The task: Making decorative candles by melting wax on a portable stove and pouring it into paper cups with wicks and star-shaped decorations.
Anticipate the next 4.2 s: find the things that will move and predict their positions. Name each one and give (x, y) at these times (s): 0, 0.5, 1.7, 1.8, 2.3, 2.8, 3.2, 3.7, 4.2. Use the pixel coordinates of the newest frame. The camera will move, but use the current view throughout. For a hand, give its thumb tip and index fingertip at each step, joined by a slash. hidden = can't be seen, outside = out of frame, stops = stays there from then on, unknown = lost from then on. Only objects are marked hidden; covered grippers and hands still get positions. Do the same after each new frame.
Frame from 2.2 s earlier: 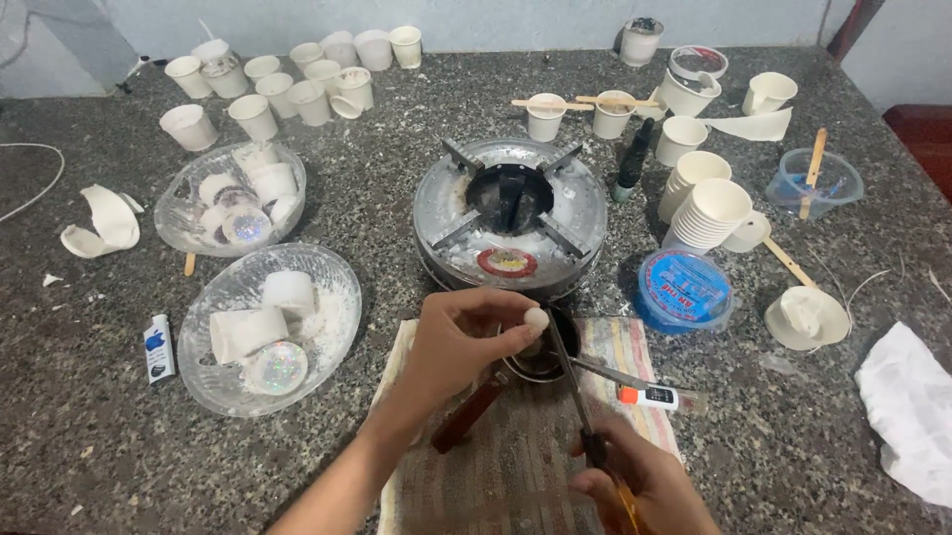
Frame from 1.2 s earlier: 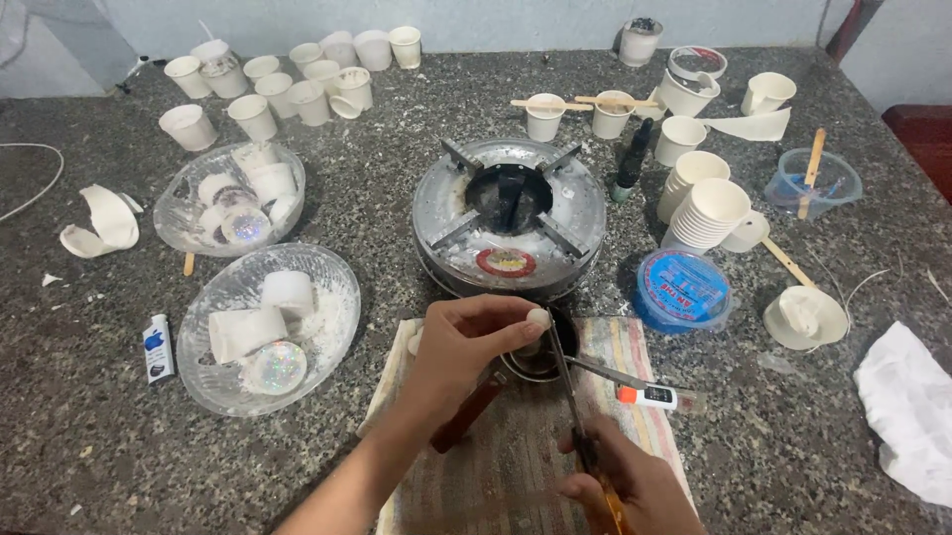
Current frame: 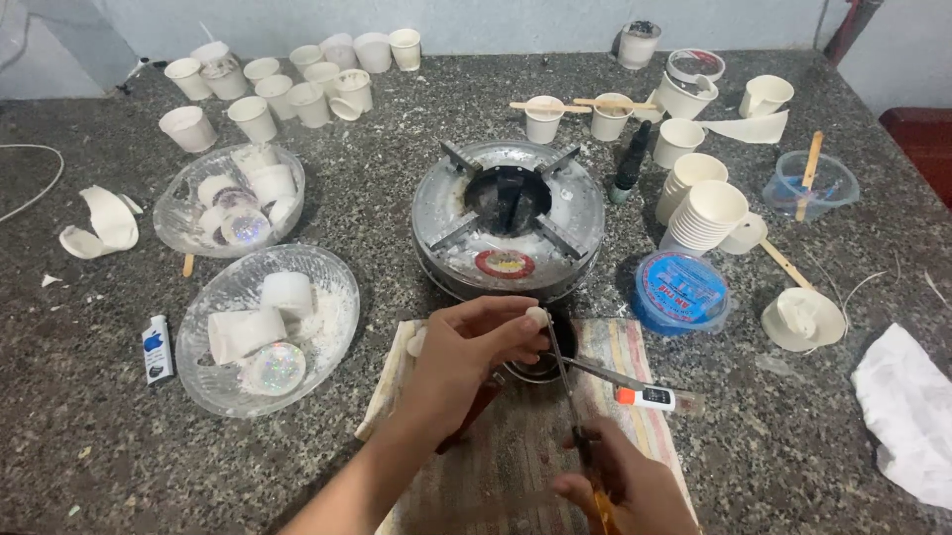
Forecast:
orange-handled scissors: (583, 443) (590, 443) (620, 420) (629, 409) (641, 388) (625, 385) (630, 389) (623, 387) (693, 368)
small white wax ball: (537, 317) (539, 325) (548, 327) hidden hidden hidden hidden hidden (456, 318)
left hand: (536, 322)/(540, 306) (546, 332)/(544, 312) (553, 331)/(552, 321) (553, 333)/(557, 326) (535, 328)/(546, 317) (532, 318)/(535, 335) (528, 311)/(537, 323) (530, 325)/(531, 325) (455, 334)/(459, 308)
right hand: (549, 479)/(573, 453) (554, 480)/(583, 454) (598, 472)/(634, 398) (611, 460)/(646, 386) (657, 449)/(666, 372) (641, 439)/(646, 364) (644, 440)/(642, 363) (624, 446)/(636, 359) (685, 426)/(712, 349)

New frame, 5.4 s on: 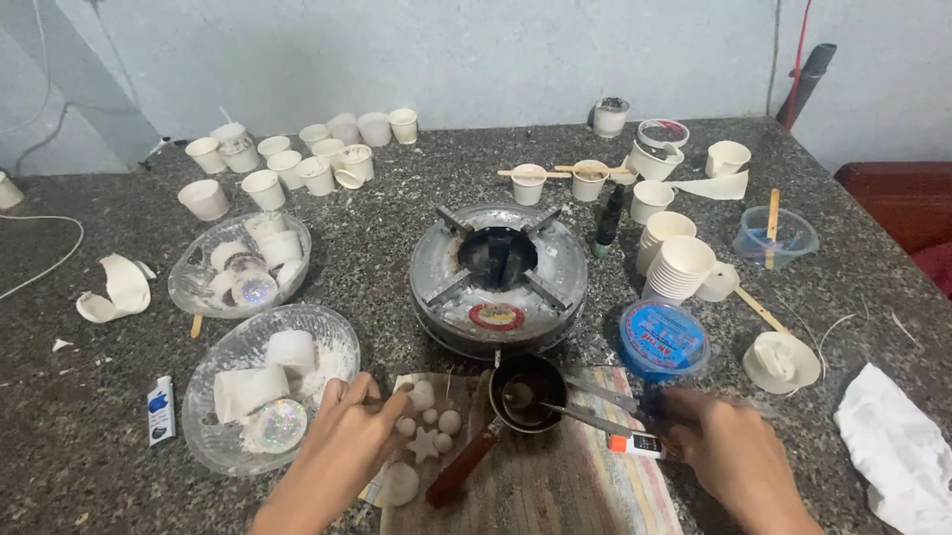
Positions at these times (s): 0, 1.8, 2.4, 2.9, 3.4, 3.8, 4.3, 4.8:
orange-handled scissors: (643, 410) (642, 404) (642, 404) (637, 409) (645, 402) (653, 405) (718, 403) (615, 480)
small white wax ball: (406, 427) (406, 427) (406, 427) (408, 426) (410, 425) (412, 424) (451, 402) (527, 377)
metal spoon: (574, 415) (574, 415) (574, 415) (574, 415) (574, 415) (574, 415) (550, 447) (539, 438)
left hand: (370, 437)/(397, 411) (399, 412)/(385, 413) (398, 418)/(389, 405) (402, 437)/(415, 431) (397, 437)/(407, 430) (402, 427)/(409, 422) (457, 418)/(454, 394) (533, 390)/(524, 373)

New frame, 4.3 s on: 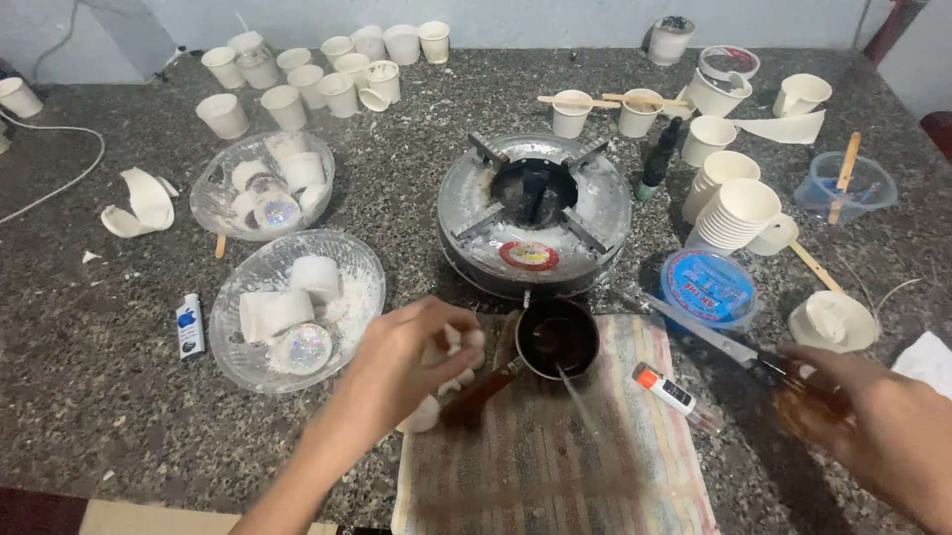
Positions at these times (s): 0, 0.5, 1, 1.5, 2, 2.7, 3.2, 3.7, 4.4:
orange-handled scissors: (756, 361) (636, 429) (598, 429) (601, 425) (608, 422) (605, 422) (609, 419) (617, 422) (670, 387)
small white wax ball: (473, 340) (560, 320) (550, 309) (556, 305) (562, 297) (563, 299) (559, 291) stops
left hand: (478, 357)/(476, 332) (565, 333)/(556, 315) (555, 325)/(550, 305) (561, 316)/(558, 301) (563, 306)/(566, 288) (565, 304)/(566, 292) (555, 297)/(561, 275) (567, 302)/(562, 275) (569, 298)/(569, 291)
right hand: (780, 415)/(780, 358) (614, 480)/(616, 421) (567, 478)/(584, 440) (580, 467)/(585, 434) (578, 460)/(589, 433) (568, 455)/(588, 441) (576, 450)/(589, 432) (588, 451)/(598, 402) (679, 440)/(678, 366)

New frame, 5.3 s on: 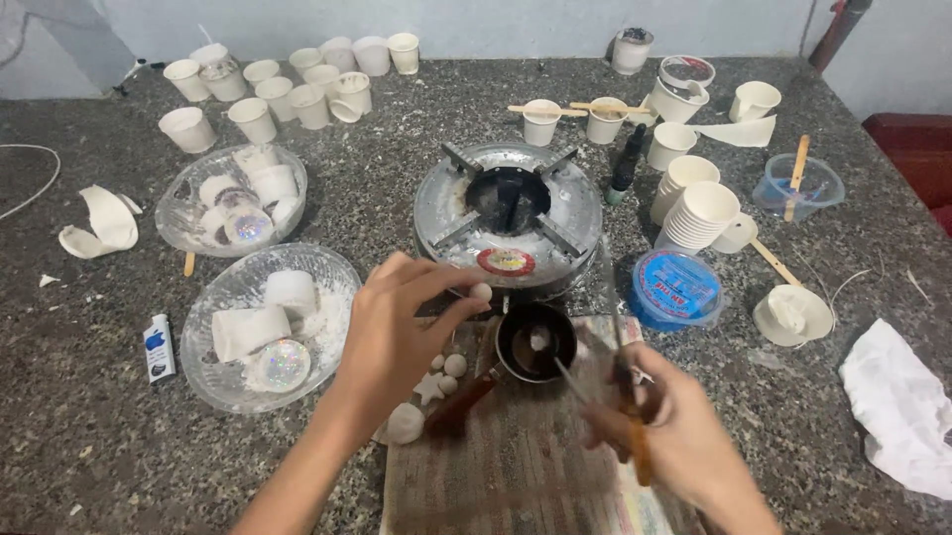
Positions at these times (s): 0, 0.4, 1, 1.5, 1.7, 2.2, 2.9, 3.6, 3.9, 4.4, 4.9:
orange-handled scissors: (626, 386) (728, 270) (637, 207) (682, 221) (671, 325) (579, 440) (592, 432) (589, 432) (583, 429) (585, 430) (577, 426)
small white wax ball: (480, 293) (482, 301) (502, 313) (513, 310) (527, 309) (537, 323) (539, 313) (539, 306) stops
metal spoon: (573, 383) (641, 271) (595, 220) (588, 215) stops
left hand: (484, 299)/(483, 281) (487, 309)/(483, 290) (503, 323)/(505, 302) (518, 315)/(519, 290) (529, 325)/(525, 298) (544, 338)/(533, 316) (540, 325)/(541, 298) (537, 313)/(537, 294) (544, 314)/(545, 300) stops
right hand: (578, 408)/(596, 391) (663, 296)/(689, 281) (586, 226)/(607, 225) (641, 222)/(651, 217) (665, 336)/(628, 343) (552, 477)/(562, 453) (567, 464)/(584, 435) (561, 465)/(571, 445) (546, 467)/(569, 437) (548, 460)/(575, 442) (540, 456)/(565, 436)

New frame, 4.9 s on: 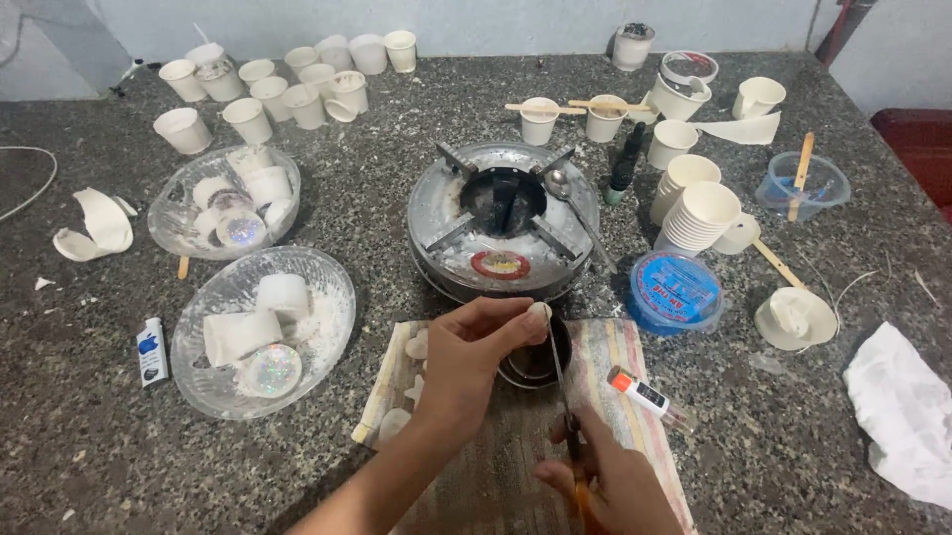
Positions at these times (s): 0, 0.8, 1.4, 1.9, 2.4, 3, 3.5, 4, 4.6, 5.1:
left hand: (538, 317)/(536, 307) (529, 312)/(529, 301) (533, 313)/(534, 301) (531, 320)/(528, 306) (534, 326)/(535, 299) (537, 329)/(517, 288) (533, 332)/(510, 302) (535, 333)/(519, 300) (532, 330)/(527, 289) (527, 313)/(537, 299)
right hand: (534, 465)/(561, 444) (533, 464)/(556, 442) (544, 458)/(556, 436) (543, 461)/(563, 449) (551, 459)/(563, 446) (551, 466)/(566, 450) (558, 462)/(569, 463) (556, 462)/(564, 435) (564, 463)/(562, 456) (576, 470)/(561, 462)

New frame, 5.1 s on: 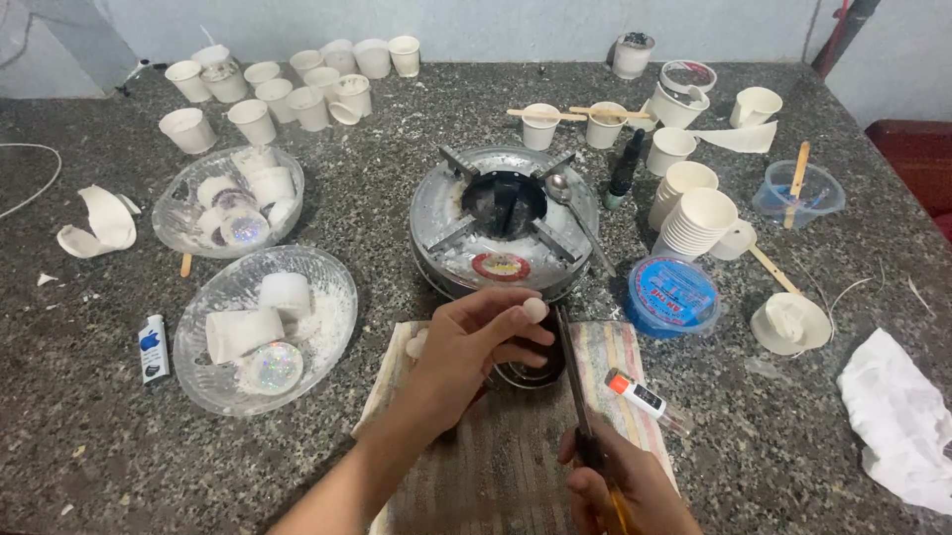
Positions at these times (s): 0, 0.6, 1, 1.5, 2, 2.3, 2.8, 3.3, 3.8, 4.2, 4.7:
orange-handled scissors: (588, 438) (581, 440) (585, 433) (577, 433) (577, 433) (576, 432) (578, 432) (583, 438) (617, 412) (626, 403) (661, 378)
left hand: (529, 314)/(539, 301) (534, 316)/(545, 295) (536, 314)/(542, 300) (541, 318)/(546, 315) (540, 315)/(546, 311) (534, 313)/(543, 310) (532, 316)/(533, 314) (534, 319)/(537, 314) (546, 333)/(544, 311) (538, 336)/(536, 324) (528, 427)/(512, 427)
right hand: (576, 470)/(560, 463) (538, 468)/(567, 448) (541, 467)/(570, 445) (534, 462)/(564, 443) (546, 456)/(563, 444) (544, 455)/(558, 448) (544, 467)/(566, 451) (561, 466)/(567, 461) (605, 450)/(623, 379) (646, 448)/(637, 378) (694, 428)/(689, 379)

